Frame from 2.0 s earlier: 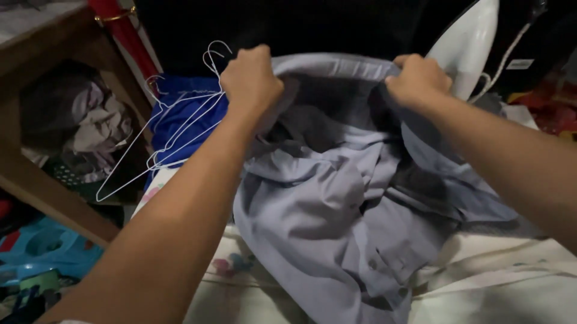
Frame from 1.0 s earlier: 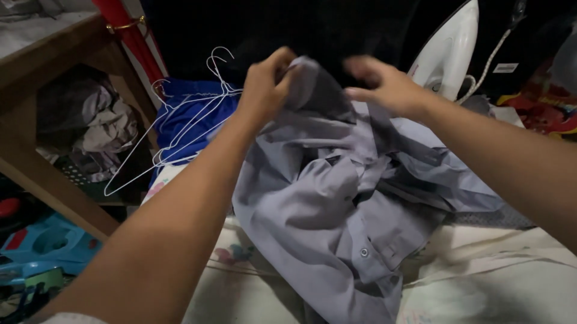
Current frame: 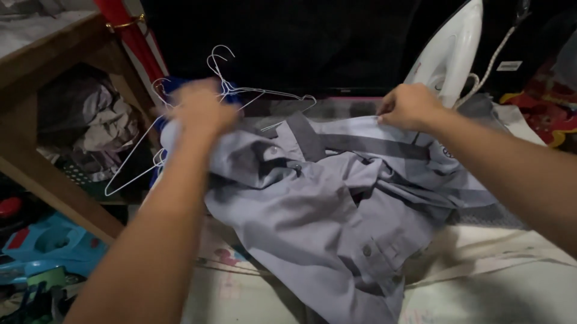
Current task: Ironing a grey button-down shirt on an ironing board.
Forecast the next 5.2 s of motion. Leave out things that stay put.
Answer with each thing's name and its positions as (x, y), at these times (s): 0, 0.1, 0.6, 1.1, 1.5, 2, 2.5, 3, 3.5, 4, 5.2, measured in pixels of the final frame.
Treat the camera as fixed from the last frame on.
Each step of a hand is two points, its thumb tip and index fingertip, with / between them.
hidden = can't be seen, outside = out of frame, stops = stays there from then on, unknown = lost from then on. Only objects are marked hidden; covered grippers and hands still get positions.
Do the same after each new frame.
grey button-down shirt: (329, 193) (329, 198) (333, 190) (325, 195) (332, 201) (328, 208) (327, 187) (347, 189) (366, 229) (370, 193) (354, 195)
left hand: (239, 110)/(212, 86) (293, 114)/(281, 74) (306, 102)/(312, 86) (312, 106)/(312, 80) (290, 122)/(283, 112) (299, 130)/(307, 120) (306, 99)/(302, 78) (299, 175)/(233, 139) (279, 171)/(285, 174) (264, 141)/(268, 142) (234, 149)/(200, 118)
right hand: (380, 123)/(380, 113) (372, 117)/(373, 108) (391, 104)/(380, 99) (348, 111)/(342, 93) (317, 113)/(315, 77) (312, 130)/(304, 119) (357, 93)/(349, 65) (364, 130)/(364, 102) (408, 195)/(394, 194) (427, 119)/(416, 112) (411, 137)/(404, 96)

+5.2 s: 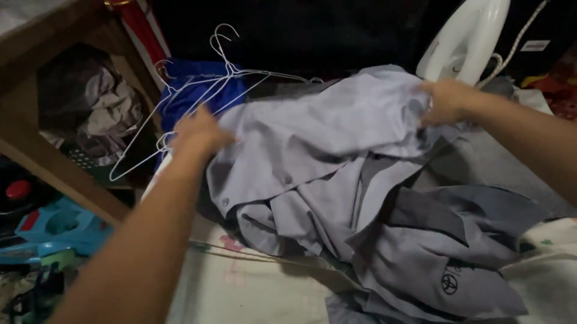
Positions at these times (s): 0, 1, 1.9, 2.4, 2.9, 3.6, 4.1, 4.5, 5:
grey button-down shirt: (361, 184) (348, 185) (363, 179) (364, 184) (362, 199) (351, 203) (342, 202) (342, 210) (340, 209)
left hand: (237, 137)/(201, 106) (261, 193)/(249, 195) (168, 177)/(174, 163) (192, 168)/(195, 161) (187, 196)/(193, 183) (183, 187)/(150, 171) (186, 173)/(162, 181) (195, 146)/(172, 159) (193, 164)/(170, 168)
right hand: (422, 125)/(416, 81) (398, 166)/(427, 114) (525, 131)/(515, 131) (516, 166)/(503, 151) (533, 169)/(519, 152) (475, 134)/(466, 126) (515, 183)/(504, 178) (377, 104)/(364, 90) (369, 96)/(380, 98)

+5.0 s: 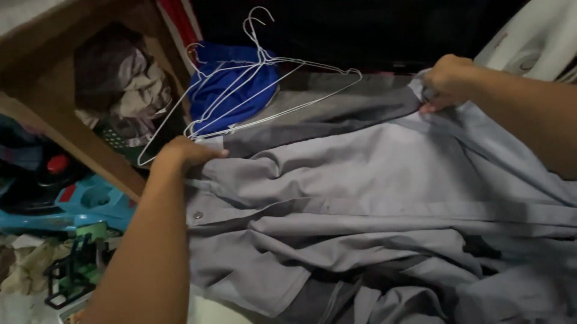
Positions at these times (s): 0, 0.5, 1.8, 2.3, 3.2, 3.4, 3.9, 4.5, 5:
grey button-down shirt: (379, 212) (379, 198) (371, 210) (365, 205) (369, 207) (374, 210) (383, 207) (385, 196) (380, 199)
white clothes iron: (536, 43) (536, 43) (536, 43) (536, 43) (553, 44) (570, 45) outside outside outside
left hand: (224, 152)/(199, 155) (197, 83)/(196, 81) (201, 139)/(191, 146) (158, 129)/(154, 125) (190, 139)/(182, 137) (196, 141)/(184, 140) (202, 140)/(189, 140) (352, 111)/(339, 93) (377, 118)/(358, 97)
right hand: (421, 85)/(433, 88) (439, 58)/(453, 40) (407, 124)/(405, 110) (514, 152)/(519, 141) (522, 74)/(567, 67) (543, 80)/outside outside outside (484, 131)/(495, 121)

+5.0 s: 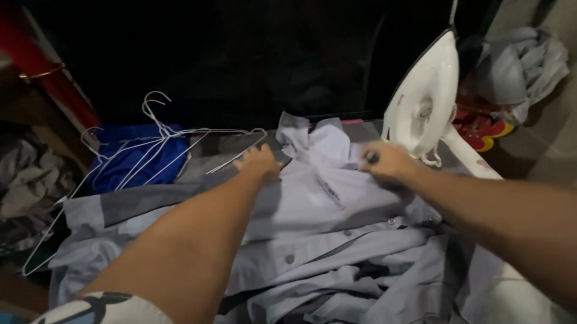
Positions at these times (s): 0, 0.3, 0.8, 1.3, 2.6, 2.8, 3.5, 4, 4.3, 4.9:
grey button-down shirt: (302, 238) (323, 235) (332, 234) (320, 248) (316, 230) (314, 224) (310, 217) (308, 222) stops
left hand: (283, 166)/(264, 150) (286, 155)/(277, 144) (276, 172)/(267, 157) (234, 192)/(225, 167) (157, 201)/(116, 222) (142, 205)/(128, 218) (126, 208)/(106, 211) (127, 234)/(89, 229) (130, 231)/(105, 234) (121, 236)/(112, 242)
right hand: (364, 163)/(369, 153) (392, 159)/(387, 144) (410, 166)/(404, 161) (356, 163)/(362, 127) (345, 148)/(342, 141) (348, 151)/(340, 145) (337, 170)/(328, 152) (339, 169)/(337, 155) (345, 225)/(347, 204) (365, 209)/(360, 209)

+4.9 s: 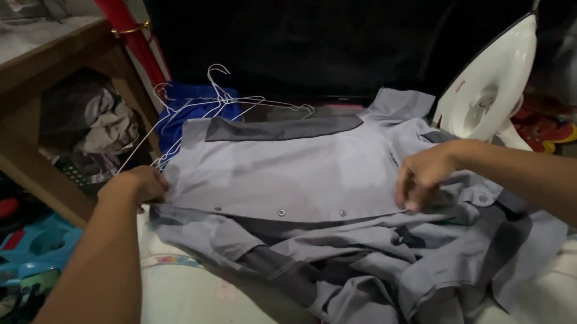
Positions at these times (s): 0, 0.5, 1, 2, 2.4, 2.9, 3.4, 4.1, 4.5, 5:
left hand: (172, 192)/(163, 196) (173, 169)/(164, 177) (258, 151)/(247, 129) (339, 233)/(342, 217) (317, 208)/(329, 204) (344, 194)/(349, 185) (348, 147)/(353, 139) (349, 174)/(349, 159) (309, 202)/(318, 183) (244, 215)/(252, 202)
right hand: (410, 204)/(403, 203) (356, 193)/(342, 171) (389, 165)/(379, 151) (408, 221)/(401, 212) (408, 215)/(398, 213) (378, 181)/(381, 191) (366, 187)/(357, 173) (346, 209)/(342, 198) (428, 217)/(423, 195) (463, 207)/(443, 196)

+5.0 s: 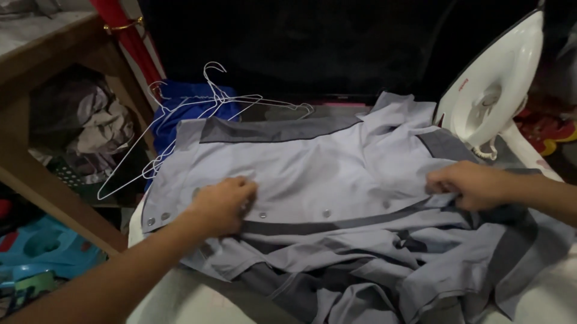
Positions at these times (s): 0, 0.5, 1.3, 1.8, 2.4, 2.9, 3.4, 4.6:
left hand: (244, 213)/(252, 200) (177, 212)/(191, 201) (260, 183)/(245, 156) (220, 173)/(193, 157) (190, 173)/(160, 168) (147, 196)/(142, 208) (161, 208)/(154, 218) (125, 242)/(126, 242)
right hand: (465, 203)/(444, 192) (508, 210)/(495, 203) (482, 183)/(472, 177) (438, 173)/(435, 152) (420, 178)/(419, 155) stops

